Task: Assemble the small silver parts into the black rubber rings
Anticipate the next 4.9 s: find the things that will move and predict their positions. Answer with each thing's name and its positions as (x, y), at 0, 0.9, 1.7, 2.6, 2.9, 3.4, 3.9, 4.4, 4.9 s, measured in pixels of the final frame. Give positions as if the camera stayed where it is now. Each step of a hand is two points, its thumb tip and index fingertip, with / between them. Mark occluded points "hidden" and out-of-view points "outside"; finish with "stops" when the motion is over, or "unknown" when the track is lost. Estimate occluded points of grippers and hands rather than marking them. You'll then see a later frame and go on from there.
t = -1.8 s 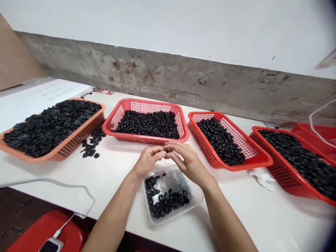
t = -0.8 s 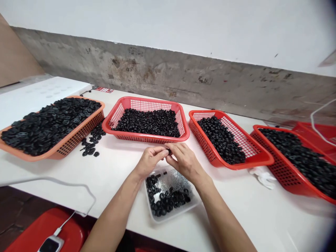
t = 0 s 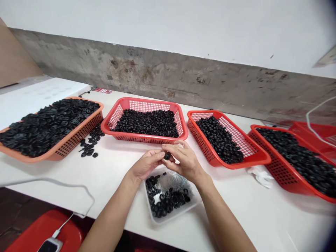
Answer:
left hand: (167, 154)/(172, 159) (168, 154)/(171, 155) (166, 150)/(169, 153) (168, 150)/(171, 159) (160, 142)/(166, 148) (161, 144)/(162, 150) (158, 146)/(158, 153) (156, 150)/(158, 147) (156, 148)/(158, 146)
right hand: (166, 158)/(162, 148) (170, 152)/(162, 149) (162, 154)/(161, 145) (165, 155)/(164, 155) (168, 154)/(166, 146) (186, 140)/(183, 136) (213, 164)/(206, 163) (198, 165)/(194, 167) (200, 164)/(192, 164)

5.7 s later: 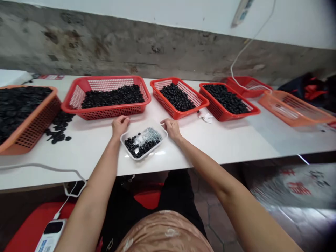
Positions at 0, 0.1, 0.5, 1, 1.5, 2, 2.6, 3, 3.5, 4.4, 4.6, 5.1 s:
left hand: (128, 119)/(130, 119) (128, 119)/(130, 119) (129, 121)/(131, 121) (128, 122)/(133, 120) (130, 121)/(132, 120) (132, 119)/(133, 121) (142, 121)/(145, 122) (141, 118)/(142, 122) (141, 118)/(133, 128) (143, 121)/(140, 127) (144, 124)/(145, 121) (144, 120)/(146, 118)
right hand: (166, 120)/(160, 124) (166, 120)/(161, 124) (168, 120)/(163, 123) (164, 119)/(161, 123) (153, 129)/(152, 132) (147, 135)/(148, 139) (143, 123)/(143, 126) (144, 121)/(143, 123) (146, 123)/(144, 123) (148, 120)/(147, 125) (147, 119)/(146, 124) (146, 119)/(146, 126)

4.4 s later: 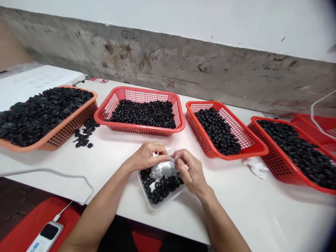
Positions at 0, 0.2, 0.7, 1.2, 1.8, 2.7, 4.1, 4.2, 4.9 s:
black rubber ring: hidden hidden hidden hidden hidden hidden (170, 154) (170, 154) (173, 162)
small silver metal part: (173, 159) (173, 160) (174, 157) (172, 168) (175, 161) hidden (174, 156) (174, 156) (176, 160)
left hand: (172, 158)/(166, 162) (172, 162)/(174, 157) (174, 159)/(178, 157) (174, 164)/(170, 168) (174, 163)/(178, 161) (172, 156)/(174, 155) (172, 157)/(171, 152) (172, 156)/(171, 151) (173, 165)/(180, 160)
right hand: (179, 158)/(176, 163) (177, 157)/(174, 160) (176, 157)/(173, 164) (175, 171)/(176, 180) (173, 169)/(179, 160) (175, 167)/(171, 169) (176, 158)/(177, 159) (177, 158)/(178, 159) (174, 164)/(176, 158)

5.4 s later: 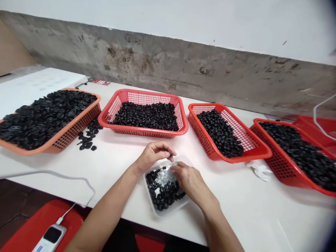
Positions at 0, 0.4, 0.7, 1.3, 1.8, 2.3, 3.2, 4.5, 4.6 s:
left hand: (171, 155)/(173, 154) (173, 156)/(176, 156) (173, 156)/(175, 156) (174, 156)/(176, 156) (174, 157)/(176, 156) (175, 158)/(177, 158) (172, 151)/(173, 152) (178, 158)/(179, 146) (178, 158)/(178, 146)
right hand: (178, 171)/(173, 175) (174, 173)/(170, 175) (174, 174)/(172, 177) (176, 174)/(173, 178) (177, 173)/(167, 167) (175, 174)/(168, 176) (183, 156)/(177, 150) (183, 158)/(177, 155) (183, 159)/(177, 154)

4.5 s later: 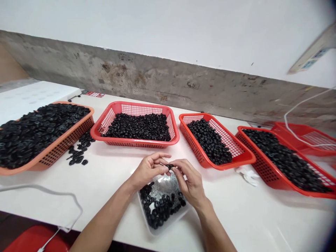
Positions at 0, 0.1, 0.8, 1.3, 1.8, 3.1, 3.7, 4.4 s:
black rubber ring: (170, 167) (169, 166) (173, 171) (172, 173) (174, 172) (172, 169) (172, 170) (171, 172)
left hand: (170, 169)/(171, 156) (170, 169)/(170, 156) (174, 171)/(174, 168) (171, 175)/(174, 176) (173, 174)/(176, 177) (172, 169)/(175, 169) (172, 169)/(175, 169) (174, 171)/(176, 174)
right hand: (175, 168)/(170, 165) (175, 169)/(169, 164) (172, 172)/(172, 162) (170, 173)/(167, 163) (172, 172)/(170, 160) (176, 169)/(169, 165) (168, 172)/(167, 161) (170, 172)/(167, 162)

